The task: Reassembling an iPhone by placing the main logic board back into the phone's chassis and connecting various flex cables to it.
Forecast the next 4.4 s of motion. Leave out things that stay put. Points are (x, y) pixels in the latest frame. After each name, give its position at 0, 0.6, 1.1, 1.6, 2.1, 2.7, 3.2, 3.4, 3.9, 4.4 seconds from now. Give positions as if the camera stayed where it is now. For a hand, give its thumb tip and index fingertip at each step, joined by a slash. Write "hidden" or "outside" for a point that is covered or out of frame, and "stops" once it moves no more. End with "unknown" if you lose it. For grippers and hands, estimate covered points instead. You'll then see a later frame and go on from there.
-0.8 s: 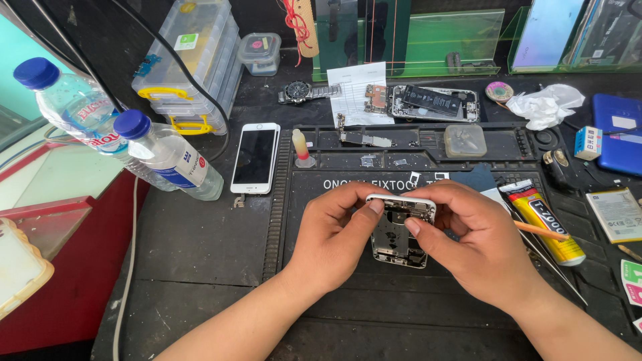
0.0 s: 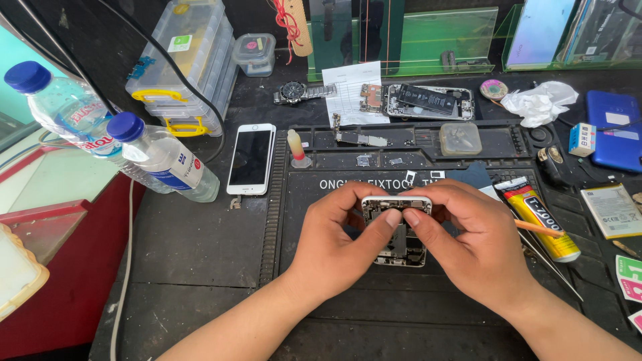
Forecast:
open white iPhone chassis with logic board: (397, 232) (380, 228) (382, 229) (374, 225) (387, 236) (402, 221) (401, 220) (402, 220) (405, 220) (409, 227)
left hand: (394, 215)/(389, 207) (368, 190)/(370, 196) (387, 200)/(387, 192) (384, 201)/(387, 198) (406, 224)/(358, 239) (384, 213)/(395, 184) (377, 207)/(395, 195) (378, 208)/(395, 198) (381, 210)/(397, 207) (382, 221)/(401, 216)
right hand: (410, 214)/(403, 202) (407, 220)/(390, 201) (399, 222)/(401, 225) (395, 235)/(388, 219) (417, 214)/(403, 208) (424, 214)/(428, 214) (422, 217)/(429, 216) (421, 220)/(428, 217) (424, 224)/(434, 219) (431, 239)/(436, 225)

